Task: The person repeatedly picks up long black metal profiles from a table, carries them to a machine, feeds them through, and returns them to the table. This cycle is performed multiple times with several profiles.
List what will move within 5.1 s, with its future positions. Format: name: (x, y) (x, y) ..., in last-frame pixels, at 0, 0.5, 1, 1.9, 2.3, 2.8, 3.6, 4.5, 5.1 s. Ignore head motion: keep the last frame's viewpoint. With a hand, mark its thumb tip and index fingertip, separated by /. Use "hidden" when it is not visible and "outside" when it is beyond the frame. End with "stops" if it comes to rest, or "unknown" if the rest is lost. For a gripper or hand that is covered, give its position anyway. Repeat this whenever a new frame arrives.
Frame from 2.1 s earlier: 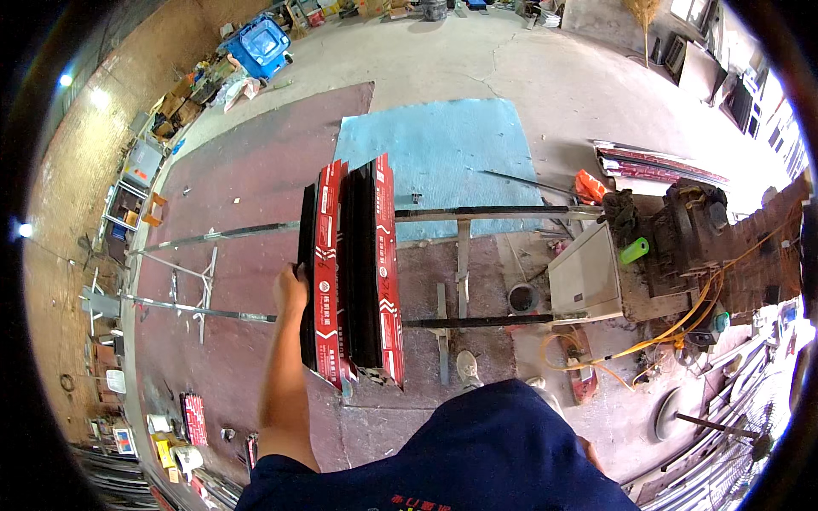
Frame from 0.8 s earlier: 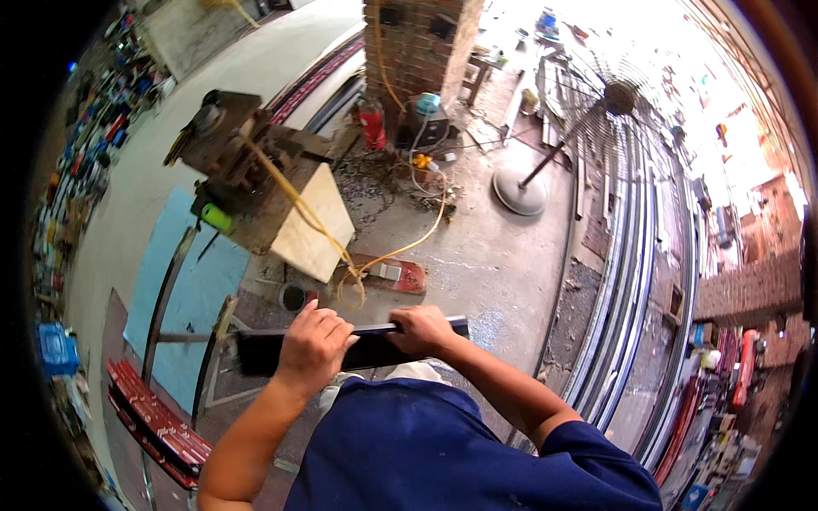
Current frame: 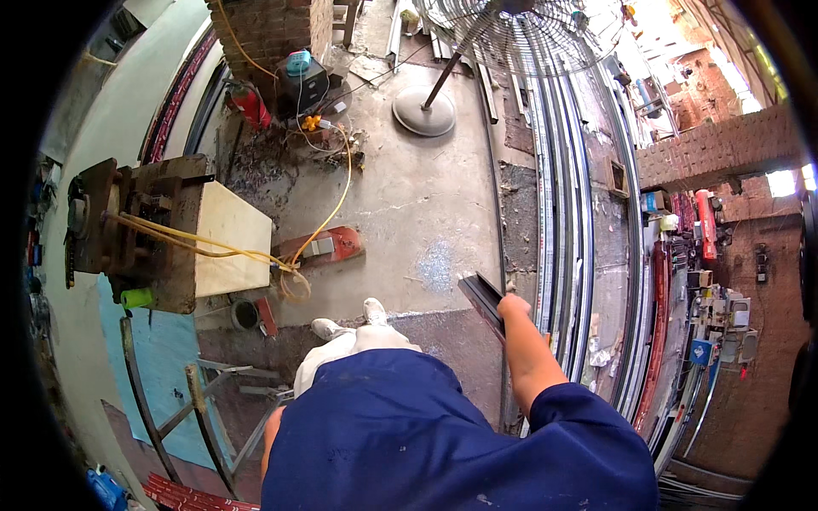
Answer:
black metal profile with red film: (492, 308) (488, 308) (439, 228) (250, 195) (239, 190) (242, 190) (239, 189) (318, 108) (313, 149)
left hand: (292, 412)/(289, 408) (272, 378)/(271, 375) (302, 318)/(295, 309) (183, 195)/(208, 210) (174, 197)/(202, 207) (180, 197)/(204, 211) (179, 195)/(205, 209) (310, 196)/(315, 208) (259, 155)/(281, 167)
right hand: (504, 309)/(507, 306) (504, 301)/(508, 299) (453, 223)/(462, 225) (286, 175)/(306, 176) (275, 171)/(295, 171) (284, 174)/(299, 171) (280, 170)/(292, 169) (334, 125)/(332, 121) (343, 155)/(333, 177)

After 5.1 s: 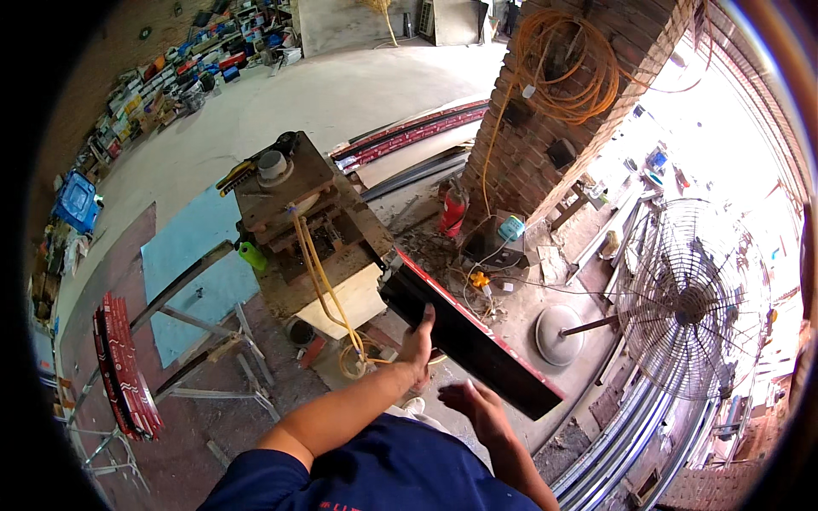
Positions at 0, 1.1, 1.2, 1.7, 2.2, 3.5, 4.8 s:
black metal profile with red film: (463, 337) (362, 297) (361, 293) (358, 287) (361, 290) (325, 331) (179, 334)
left hand: (428, 307)/(432, 319) (357, 278)/(354, 296) (357, 275)/(353, 295) (357, 279)/(352, 291) (358, 282)/(357, 303) (384, 387)/(386, 370) (135, 331)/(132, 331)
right hand: (476, 378)/(456, 379) (419, 343)/(428, 365) (419, 339)/(428, 360) (420, 344)/(429, 363) (419, 344)/(427, 362) (410, 379)/(421, 364) (410, 406)/(416, 400)

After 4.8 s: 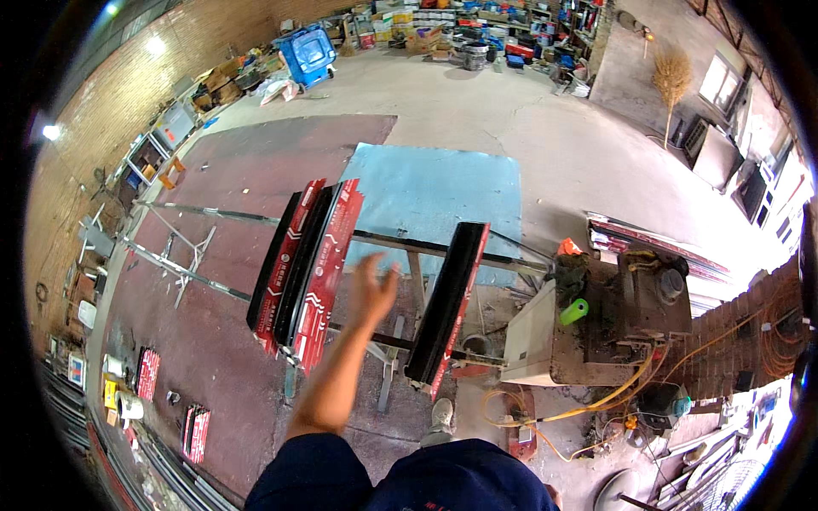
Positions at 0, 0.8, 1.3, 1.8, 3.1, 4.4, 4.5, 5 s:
black metal profile with red film: (281, 264) (274, 244) (409, 310) outside outside (607, 468) (610, 459) (620, 431)
left hand: (390, 267)/(379, 258) (244, 254)/(241, 257) (308, 303)/(302, 292) (596, 508)/(606, 503) (486, 470)/(484, 463) (640, 447)/(630, 435) (642, 432)/(629, 424) (642, 381)/(614, 386)
right hand: (537, 485)/(542, 482) (540, 474)/(548, 466) (544, 468)/(554, 448) outside/(589, 506) outside (591, 505)/(590, 507) (599, 497)/(598, 501) (623, 463)/(620, 470)

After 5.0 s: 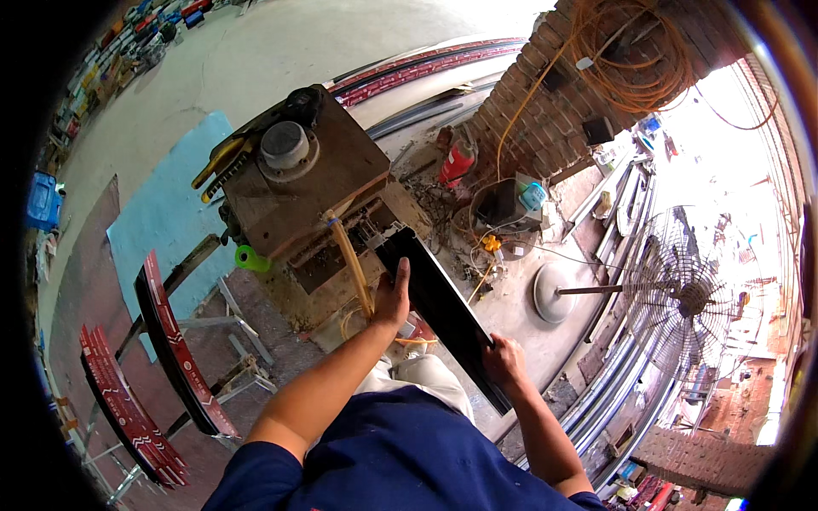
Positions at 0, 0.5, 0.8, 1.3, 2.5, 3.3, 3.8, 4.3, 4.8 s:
black metal profile with red film: (442, 316) (440, 306) (441, 309) (439, 307) (575, 334) (465, 340) (432, 326) (427, 320) (425, 320)
left hand: (404, 260)/(393, 271) (394, 248)/(389, 266) (393, 253)/(390, 271) (399, 258)/(389, 264) (513, 361)/(509, 359) (466, 318)/(446, 309) (414, 284)/(393, 290) (400, 279)/(394, 289) (403, 275)/(429, 292)
right hand: (483, 342)/(488, 347) (480, 328)/(489, 337) (480, 332)/(490, 340) (484, 338)/(491, 340) (591, 356)/(577, 333) (502, 365)/(500, 370) (476, 348)/(481, 366) stops

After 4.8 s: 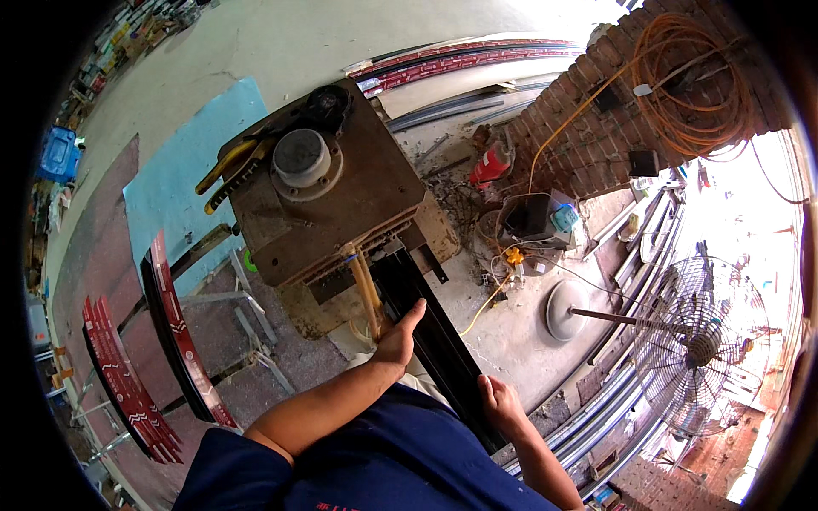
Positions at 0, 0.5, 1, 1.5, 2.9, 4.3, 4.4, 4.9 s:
black metal profile with red film: (437, 345) (434, 341) (421, 330) (448, 402) (183, 336) (177, 341) stops
black metal profile with red film: hidden hidden hidden hidden (116, 398) (99, 397) (110, 407) (359, 466)
left hand: (421, 300)/(445, 318) (416, 300)/(415, 307) (415, 299)/(399, 295) (454, 407)/(449, 393) (176, 329)/(173, 320) (98, 422)/(99, 422) (105, 431)/(104, 430) (357, 481)/(356, 480)
right hand: (481, 378)/(486, 394) (476, 372)/(480, 385) (459, 358)/(459, 364) (484, 425)/(485, 421) (392, 412)/(398, 414) (333, 421)/(335, 413) (302, 440)/(298, 430) (397, 484)/(410, 466)

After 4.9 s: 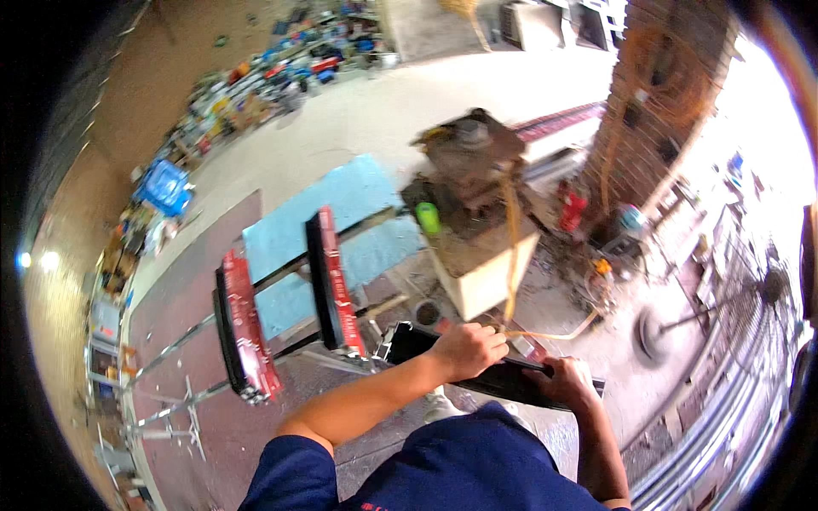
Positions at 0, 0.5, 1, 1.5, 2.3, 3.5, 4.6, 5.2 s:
black metal profile with red film: (492, 368) (573, 440) (581, 480) (572, 485) (569, 300) (557, 274) (549, 273) (627, 303)
left hand: (494, 358)/(494, 353) (483, 397)/(486, 382) (434, 413)/(432, 403) (460, 399)/(457, 390) (546, 240)/(540, 261) (525, 216)/(525, 246) (521, 224)/(513, 243) (625, 289)/(609, 266)
right hand: (528, 377)/(539, 361) (586, 460)/(584, 467) (590, 484)/(590, 486) (585, 488)/(585, 490) (598, 321)/(600, 324) (595, 291)/(598, 290) (570, 278)/(575, 280) (641, 317)/(639, 311)

